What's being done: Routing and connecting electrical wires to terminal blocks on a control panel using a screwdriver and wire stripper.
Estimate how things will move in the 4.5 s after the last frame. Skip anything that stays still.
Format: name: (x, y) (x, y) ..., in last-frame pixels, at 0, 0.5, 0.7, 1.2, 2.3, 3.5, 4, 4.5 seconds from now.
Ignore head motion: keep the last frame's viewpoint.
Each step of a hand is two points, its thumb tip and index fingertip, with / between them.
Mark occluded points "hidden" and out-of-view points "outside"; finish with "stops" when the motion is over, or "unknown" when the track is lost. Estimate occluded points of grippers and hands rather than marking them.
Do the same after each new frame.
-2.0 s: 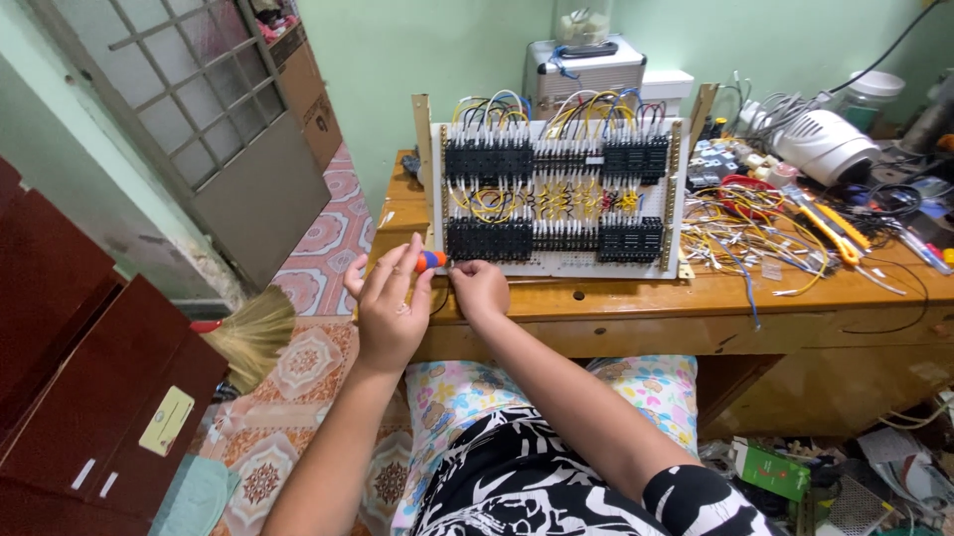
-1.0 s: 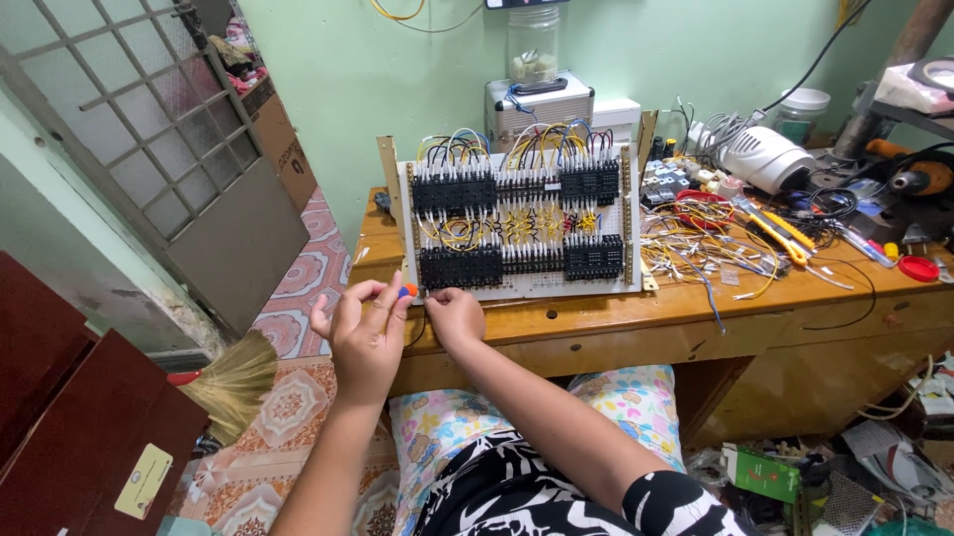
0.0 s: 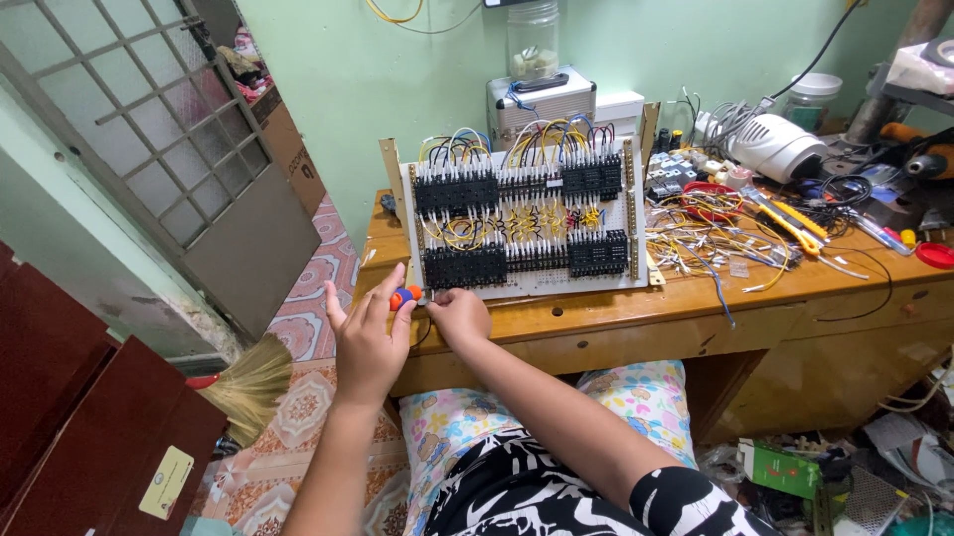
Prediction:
orange and blue screwdriver: (410, 296) (367, 327) (352, 352) (373, 365) (456, 315) (463, 319) stops
thin black wire: (425, 333) (433, 310) (436, 327) (458, 331) (476, 300) (480, 314) (481, 314) (485, 308)
left hand: (414, 304)/(400, 267) (317, 299)/(320, 278) (317, 310)/(328, 293) (356, 310)/(371, 296) (474, 316)/(476, 311) stops
right hand: (428, 308)/(434, 305) (426, 328)/(430, 330) (437, 354)/(441, 354) (479, 359)/(475, 351) (501, 305)/(496, 297) (499, 299)/(502, 287) (498, 302)/(503, 279) (493, 290)/(499, 279)

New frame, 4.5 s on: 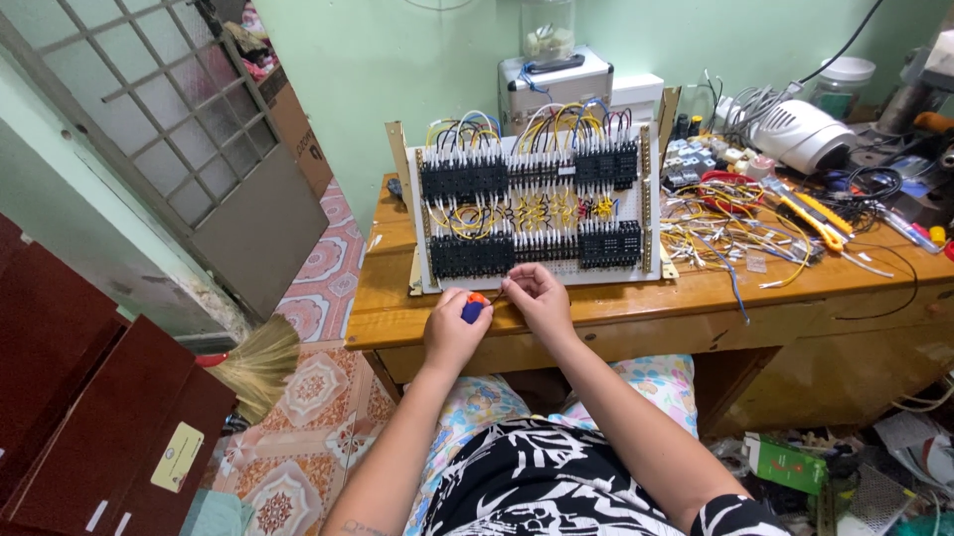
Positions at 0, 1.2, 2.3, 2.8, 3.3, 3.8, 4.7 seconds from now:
orange and blue screwdriver: (473, 310) (483, 284) hidden (514, 284) (509, 281) stops
left hand: (486, 310)/(483, 306) (507, 288)/(489, 255) (522, 290)/(511, 284) (520, 298)/(515, 256) (520, 291)/(502, 249) (515, 300)/(512, 251) (511, 284)/(500, 263)

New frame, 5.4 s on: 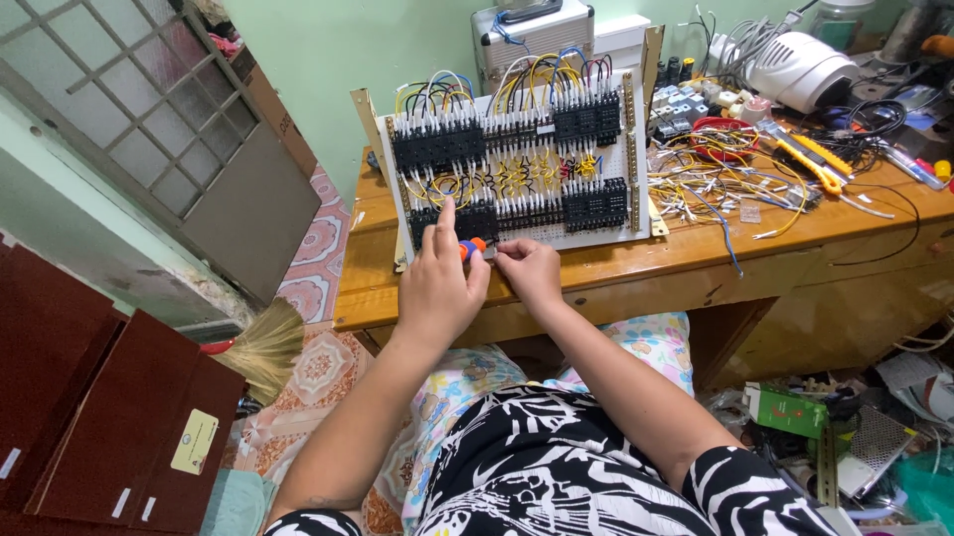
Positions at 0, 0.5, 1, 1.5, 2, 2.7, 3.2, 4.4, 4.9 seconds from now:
left hand: (476, 258)/(448, 199) (491, 259)/(478, 207) (497, 263)/(474, 221) (473, 252)/(465, 188) (482, 258)/(465, 217) (479, 261)/(465, 213) (476, 262)/(464, 213) (489, 259)/(484, 225) (487, 276)/(480, 248)
right hand: (496, 255)/(496, 246) (495, 257)/(495, 248) (496, 254)/(499, 244) (498, 254)/(511, 253) (495, 257)/(515, 260) (496, 259)/(521, 256) (502, 254)/(527, 253) (496, 253)/(515, 249) (496, 253)/(515, 249)

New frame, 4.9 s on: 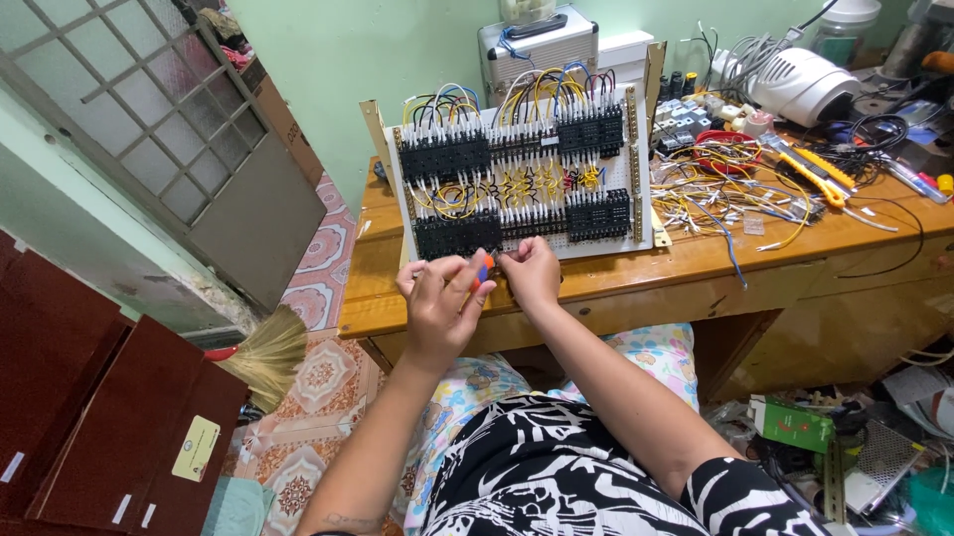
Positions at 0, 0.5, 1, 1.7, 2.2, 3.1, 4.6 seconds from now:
left hand: (492, 284)/(485, 256) (498, 296)/(501, 282) (497, 291)/(497, 272) (498, 289)/(495, 268) (497, 284)/(496, 259) (494, 274)/(482, 233) (495, 274)/(497, 246)

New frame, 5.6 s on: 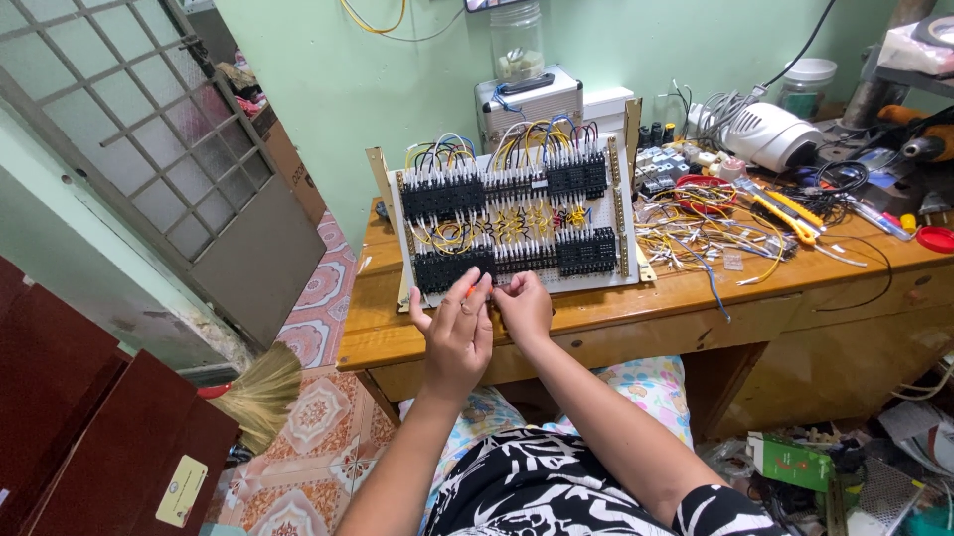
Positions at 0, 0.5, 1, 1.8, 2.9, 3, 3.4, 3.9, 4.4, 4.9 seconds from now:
orange and blue screwdriver: (479, 292) (487, 292) (488, 294) (421, 325) (397, 313) (393, 318) (393, 324) (392, 328) (437, 384) (482, 417)
short yellow wire with white ends: hidden hidden hidden hidden hidden hidden (672, 245) (677, 240) (526, 405) (524, 423)
left hand: (485, 306)/(491, 280) (485, 307)/(486, 281) (486, 312)/(488, 282) (391, 317)/(374, 297) (411, 319)/(403, 305) (411, 324)/(406, 309) (408, 331)/(410, 314) (406, 330)/(407, 311) (468, 376)/(466, 367) (511, 410)/(503, 424)
right hand: (495, 293)/(512, 293) (496, 295)/(511, 294) (497, 295)/(511, 293) (481, 317)/(488, 312) (714, 211)/(718, 206) (724, 208)/(726, 205) (670, 241)/(679, 244) (677, 237)/(683, 235) (538, 424)/(545, 419) (531, 433)/(530, 423)

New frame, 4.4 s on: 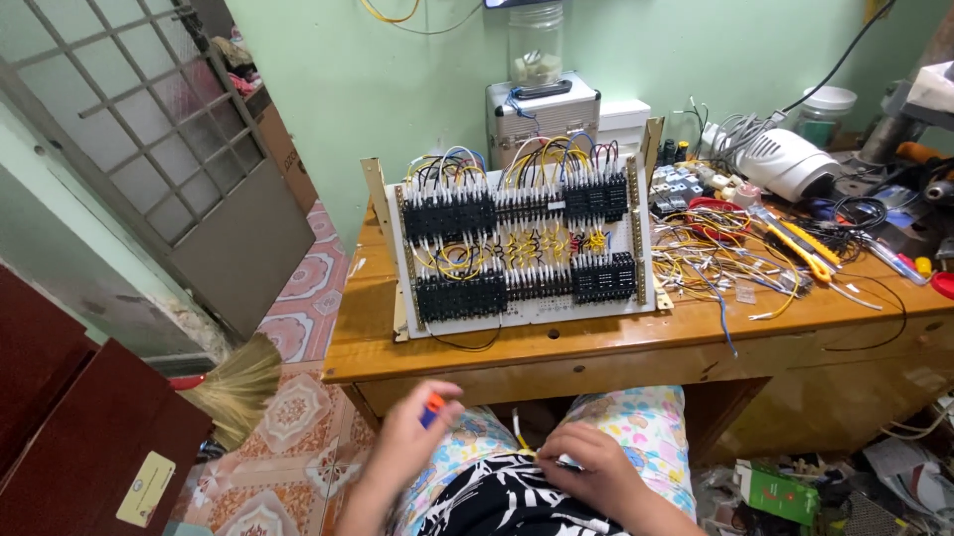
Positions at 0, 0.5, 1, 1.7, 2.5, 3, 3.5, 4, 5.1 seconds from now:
orange and blue screwdriver: (429, 412) (476, 453) (487, 485) (490, 478) (485, 478) (480, 460) (421, 401) (400, 425) (378, 349)
short yellow wire with white ends: (523, 442) (520, 463) (521, 495) (528, 495) (520, 488) (514, 455) (458, 392) (443, 363) (438, 352)
left hand: (463, 407)/(460, 394) (507, 448)/(497, 461) (517, 501)/(500, 502) (526, 481)/(513, 494) (517, 484)/(506, 495) (516, 461)/(508, 470) (454, 382)/(455, 393) (400, 398)/(409, 359) (384, 357)/(368, 347)
right hand: (535, 464)/(543, 459) (527, 474)/(527, 464) (534, 501)/(533, 501) (546, 490)/(532, 493) (533, 502)/(527, 510) (522, 444)/(525, 449) (448, 381)/(450, 361) (429, 341)/(431, 335) (430, 332)/(430, 327)

